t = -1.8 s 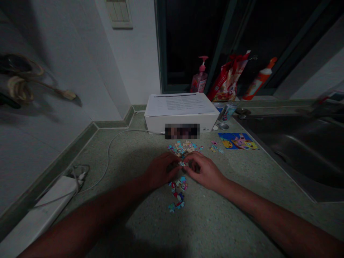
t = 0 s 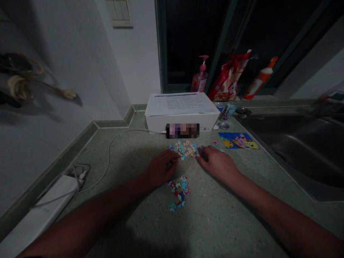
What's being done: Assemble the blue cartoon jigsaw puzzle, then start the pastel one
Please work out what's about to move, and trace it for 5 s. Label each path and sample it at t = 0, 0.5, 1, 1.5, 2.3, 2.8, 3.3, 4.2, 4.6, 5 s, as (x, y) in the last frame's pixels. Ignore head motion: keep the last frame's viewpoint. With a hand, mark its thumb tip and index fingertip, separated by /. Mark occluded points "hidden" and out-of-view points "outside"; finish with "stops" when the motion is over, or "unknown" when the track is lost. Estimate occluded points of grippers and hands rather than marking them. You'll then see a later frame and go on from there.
pink jigsaw piece: (198, 155) (193, 157) (183, 167) (182, 168) (183, 165) (183, 163) (184, 163) (219, 153) hidden hidden
left hand: (175, 161)/(182, 160) (177, 164)/(181, 161) (180, 168)/(182, 166) (179, 167)/(182, 170) (180, 168)/(182, 166) (178, 165)/(182, 163) stops
right hand: (199, 156)/(201, 157) (194, 159)/(196, 158) (182, 170)/(185, 170) (183, 170)/(185, 169) (187, 167)/(188, 169) (187, 166)/(188, 168) (186, 168)/(183, 163) (220, 154)/(222, 156) (208, 157)/(206, 155) (206, 160)/(204, 158)

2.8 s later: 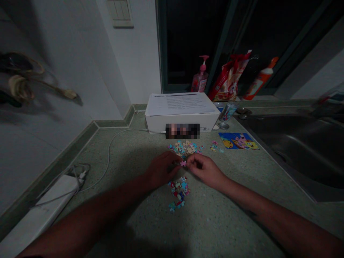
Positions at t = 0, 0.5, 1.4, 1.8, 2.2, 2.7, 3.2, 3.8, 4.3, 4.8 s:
pink jigsaw piece: (183, 163) (184, 163) (219, 153) hidden hidden hidden (219, 154) stops
pale blue-green jigsaw piece: hidden hidden (203, 158) (203, 158) (203, 158) (198, 159) (183, 166) (183, 164) (184, 164) (187, 168)
right hand: (186, 166)/(188, 168) (186, 168)/(183, 163) (220, 154)/(222, 156) (208, 157)/(206, 155) (206, 160)/(204, 158) (199, 161)/(201, 160) (184, 166)/(186, 165) (186, 167)/(184, 163) (188, 167)/(186, 164) (192, 170)/(186, 168)

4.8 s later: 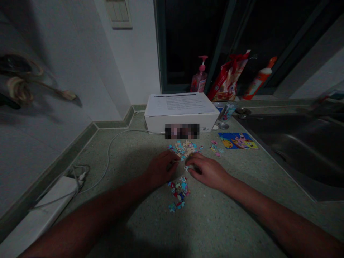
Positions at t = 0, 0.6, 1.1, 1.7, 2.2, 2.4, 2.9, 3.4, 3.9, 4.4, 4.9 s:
pale blue-green jigsaw piece: (187, 168) (183, 177) stops
pink and lilac jigsaw piece: hidden hidden (197, 153) (197, 152) (193, 152) (187, 158) (181, 164) (183, 168) (205, 150) (212, 152) hidden
right hand: (192, 171)/(186, 168) (188, 178)/(183, 178) (200, 152)/(196, 150) (201, 154)/(197, 154) (198, 152)/(196, 154) (191, 159)/(191, 161) (185, 166)/(183, 167) (184, 169)/(184, 168) (209, 152)/(207, 153) (214, 153)/(212, 155) (203, 147)/(200, 147)

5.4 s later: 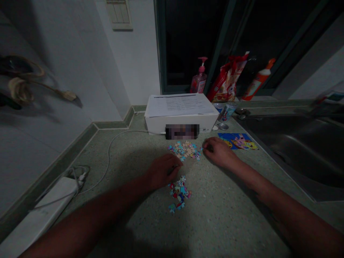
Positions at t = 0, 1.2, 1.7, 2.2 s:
right hand: (206, 149)/(204, 149) (187, 166)/(191, 166) (185, 170)/(185, 167) (187, 168)/(185, 166)

